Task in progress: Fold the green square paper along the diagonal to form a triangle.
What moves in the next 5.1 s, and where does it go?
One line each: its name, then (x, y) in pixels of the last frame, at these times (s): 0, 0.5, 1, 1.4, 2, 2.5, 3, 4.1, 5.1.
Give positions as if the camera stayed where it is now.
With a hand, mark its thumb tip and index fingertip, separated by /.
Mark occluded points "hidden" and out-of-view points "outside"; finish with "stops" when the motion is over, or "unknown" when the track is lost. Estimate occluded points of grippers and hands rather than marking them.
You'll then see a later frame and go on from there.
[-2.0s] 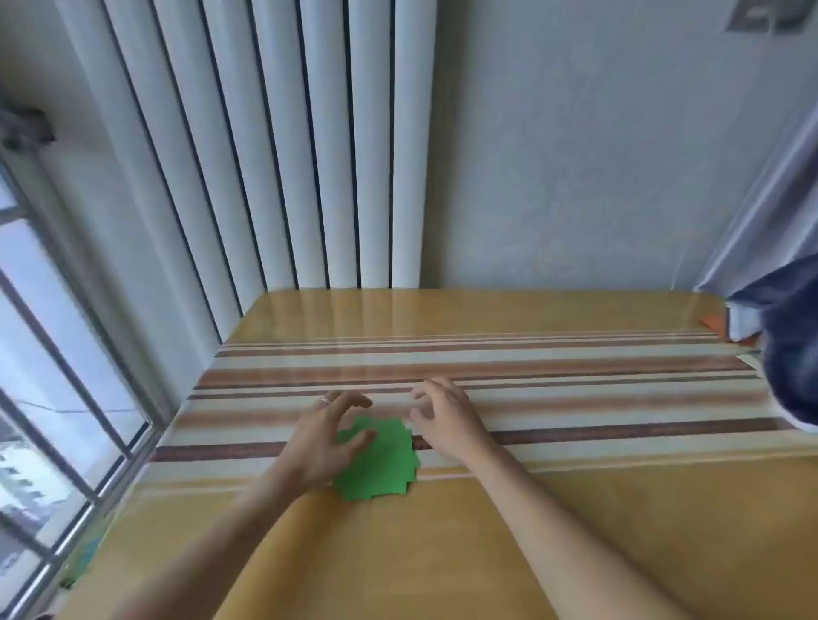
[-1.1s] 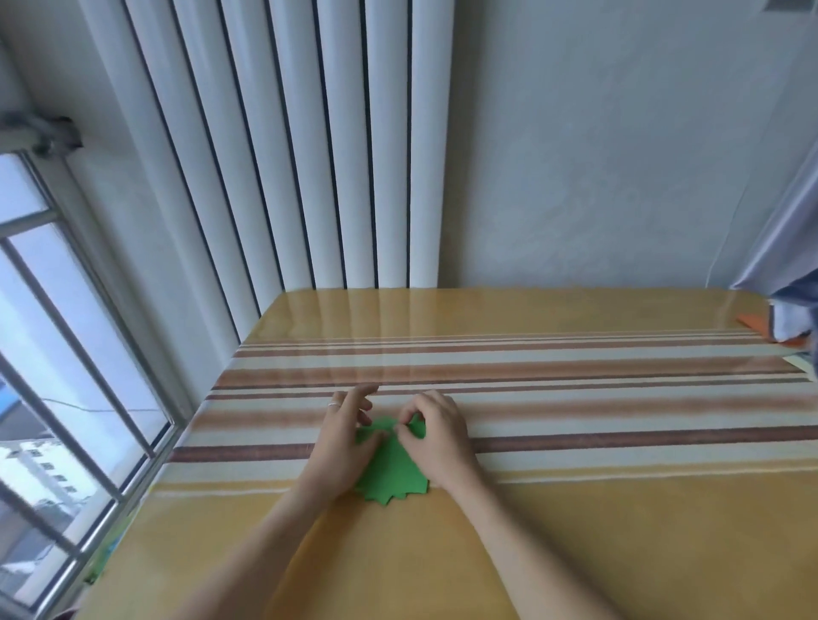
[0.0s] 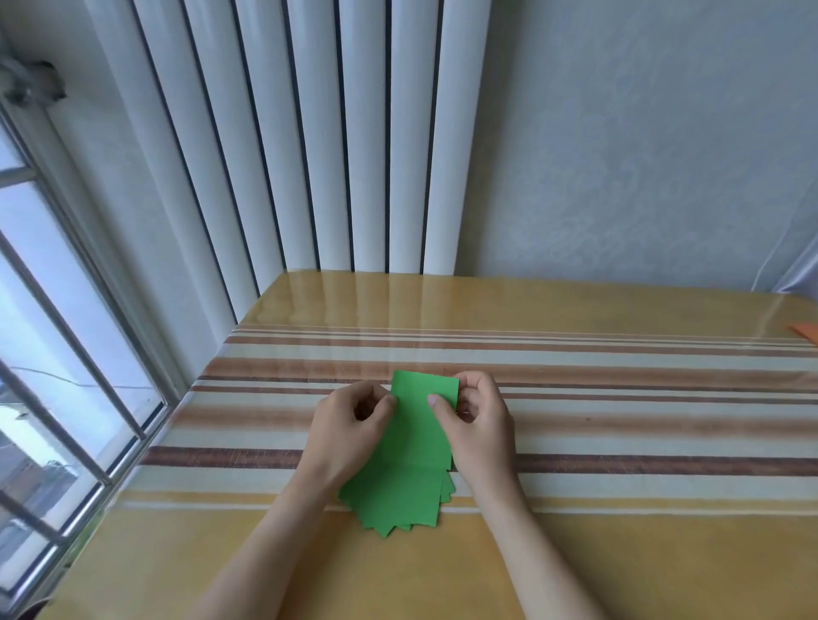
left hand: (388, 397)/(389, 418) (395, 384)/(404, 410) (419, 417)/(417, 383) (417, 410)/(418, 391) (419, 406)/(421, 391) (416, 405)/(420, 387) (416, 405)/(420, 387) (411, 401)/(414, 387) (417, 406)/(417, 395)
right hand: (433, 397)/(451, 387) (407, 416)/(416, 404) (417, 391)/(417, 391) (430, 391)/(424, 393) (429, 390)/(428, 391) (440, 381)/(434, 387) (445, 378)/(439, 388) (435, 384)/(429, 386) (449, 376)/(441, 384)

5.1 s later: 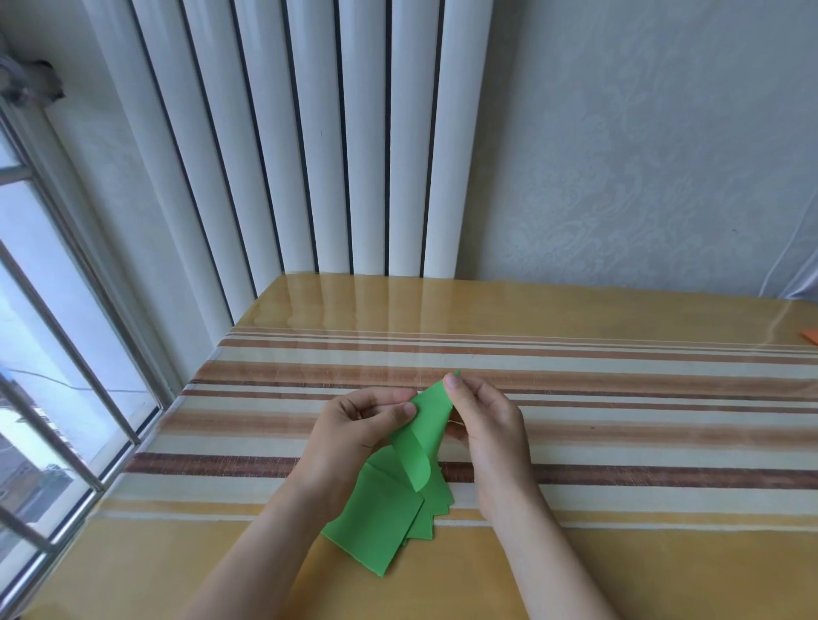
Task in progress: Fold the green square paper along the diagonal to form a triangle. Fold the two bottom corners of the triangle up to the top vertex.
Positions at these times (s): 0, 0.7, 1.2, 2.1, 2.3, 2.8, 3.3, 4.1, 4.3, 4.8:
green square paper: (422, 432) (418, 417) (415, 407) (408, 407) (393, 424) (397, 440) (411, 463) (408, 421) (394, 415) (412, 426)
left hand: (415, 413)/(415, 401) (404, 405)/(406, 396) (396, 402)/(401, 399) (387, 396)/(394, 405) (395, 388)/(398, 400) (387, 384)/(392, 396) (404, 392)/(408, 405) (406, 394)/(406, 411) (393, 388)/(395, 404) (403, 404)/(408, 413)
right hand: (448, 381)/(440, 389) (427, 397)/(421, 397) (426, 394)/(419, 403) (425, 403)/(423, 411) (411, 416)/(410, 425) (403, 413)/(403, 420) (409, 406)/(410, 420) (420, 397)/(419, 408) (412, 408)/(409, 416) (426, 403)/(420, 413)

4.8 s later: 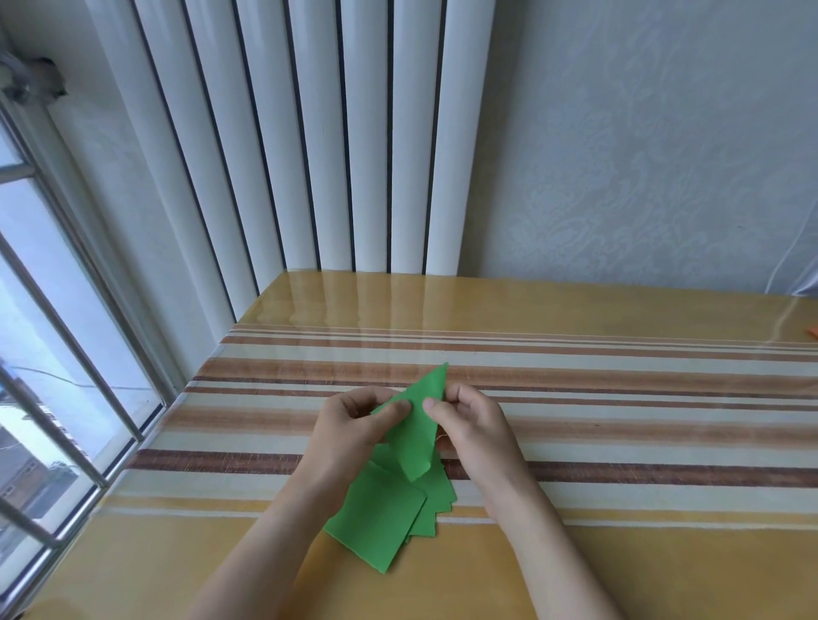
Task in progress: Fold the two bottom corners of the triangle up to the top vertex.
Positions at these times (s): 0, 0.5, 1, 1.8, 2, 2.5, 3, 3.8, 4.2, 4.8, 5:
green square paper: (414, 423) (405, 414) (417, 403) (403, 378) (401, 377) (419, 404) (420, 410) (413, 415) stops
left hand: (406, 401)/(410, 410) (399, 392)/(403, 382) (430, 424)/(424, 396) (372, 379)/(376, 384) (371, 380)/(371, 381) (390, 389)/(390, 395) (394, 395)/(400, 400) (370, 369)/(388, 384) (384, 375)/(394, 388) (375, 390)/(386, 396) (369, 372)/(389, 391)
right hand: (429, 400)/(423, 410) (436, 398)/(433, 403) (449, 383)/(448, 389) (420, 414)/(422, 409) (418, 413)/(421, 410) (429, 400)/(427, 412) (430, 403)/(427, 396) (429, 401)/(416, 403) (426, 404)/(415, 409) (423, 403)/(410, 398) (426, 400)/(413, 404)

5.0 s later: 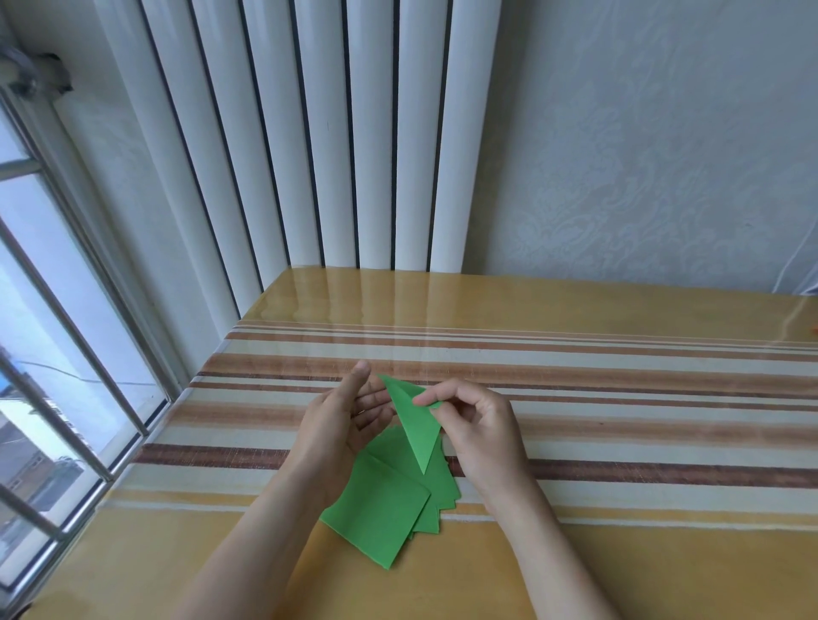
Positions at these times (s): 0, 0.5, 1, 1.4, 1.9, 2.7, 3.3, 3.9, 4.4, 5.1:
green square paper: (415, 417) (420, 419) (425, 428) (421, 431) (413, 429) (410, 427) (407, 415) (421, 426) (418, 432) (424, 437)
left hand: (373, 369)/(393, 387) (394, 388)/(398, 395) (406, 393)/(406, 399) (399, 394)/(397, 402) (389, 396)/(385, 405) (380, 400)/(380, 400) (384, 393)/(385, 396) (392, 397)/(381, 402) (398, 393)/(398, 405) (391, 391)/(399, 409)
right hand: (430, 397)/(418, 401) (448, 393)/(430, 393) (427, 395)/(421, 403) (418, 398)/(416, 405) (407, 397)/(406, 405) (415, 400)/(413, 404) (420, 395)/(419, 400) (417, 395)/(414, 400) (410, 396)/(408, 401) (406, 400)/(411, 407)

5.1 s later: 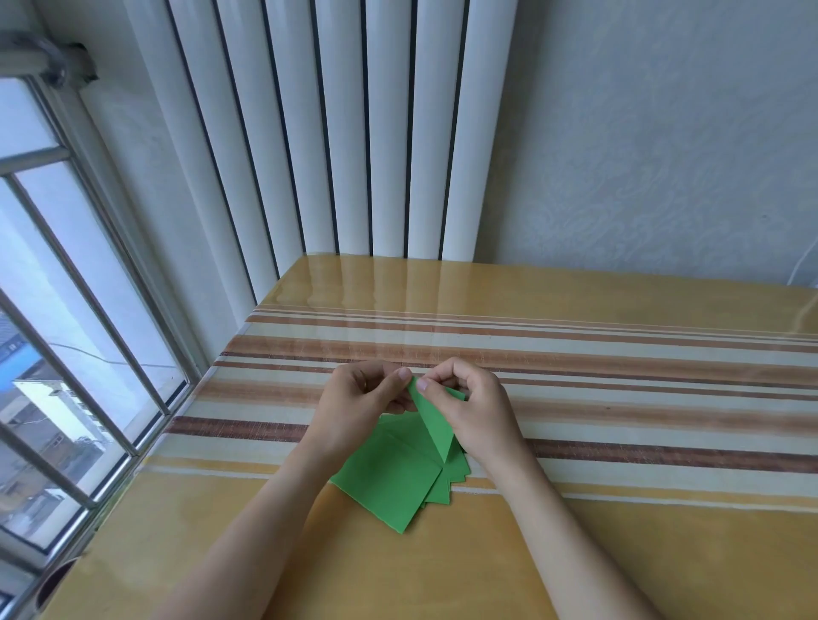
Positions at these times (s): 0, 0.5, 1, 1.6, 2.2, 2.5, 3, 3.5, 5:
green square paper: (436, 415) (432, 417) (433, 413) (417, 396) (422, 391) (413, 386) (415, 394) (427, 408) (428, 406)
left hand: (406, 372)/(413, 389) (415, 385)/(420, 394) (414, 383)/(418, 396) (393, 360)/(396, 375) (404, 383)/(405, 363) (405, 387)/(396, 368) (401, 391)/(397, 365) (423, 399)/(417, 380) (403, 388)/(421, 367)
right hand: (420, 381)/(424, 387) (423, 376)/(424, 382) (425, 371)/(425, 380) (425, 375)/(424, 384) (434, 372)/(433, 375) (414, 384)/(420, 368) (441, 376)/(431, 375) (432, 376)/(428, 381) (440, 370)/(439, 369)

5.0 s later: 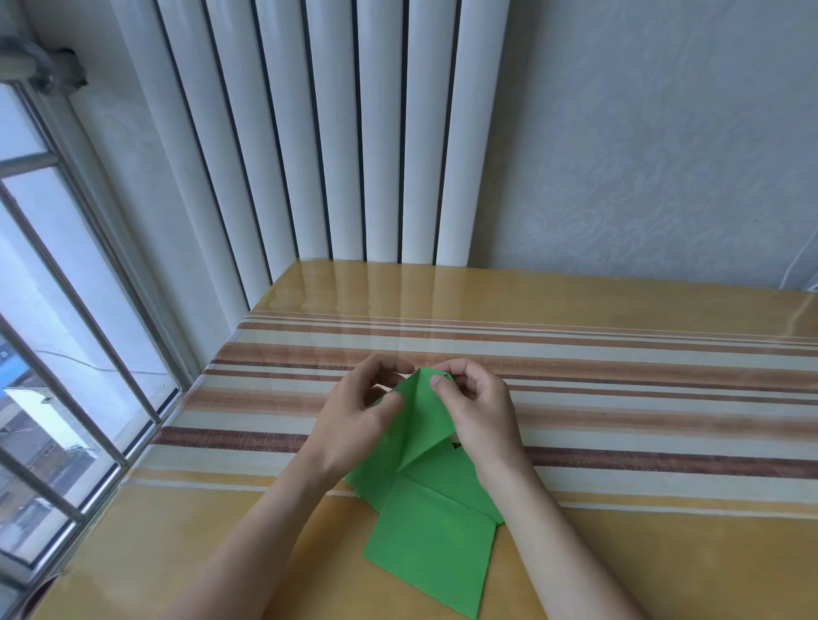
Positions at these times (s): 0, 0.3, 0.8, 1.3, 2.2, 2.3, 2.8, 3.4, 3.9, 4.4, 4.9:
green square paper: (421, 414) (416, 426) (415, 432) (407, 429) (410, 414) (408, 414) (424, 402) (430, 394) (429, 395) (426, 402) (427, 402)
left hand: (395, 396)/(413, 374) (401, 387)/(405, 389) (396, 388)/(400, 401) (395, 380)/(399, 392) (391, 379)/(392, 389) (393, 385)/(390, 389) (382, 389)/(401, 376) (397, 390)/(394, 378) (399, 389)/(401, 387) (393, 385)/(400, 391) (397, 384)/(404, 397)
right hand: (433, 377)/(432, 376) (422, 386)/(423, 385) (416, 388)/(413, 387) (412, 393)/(409, 388) (424, 383)/(426, 393) (421, 384)/(425, 395) (426, 381)/(428, 386) (412, 383)/(425, 376) (421, 380)/(429, 379) (427, 374)/(428, 387) (434, 368)/(438, 398)

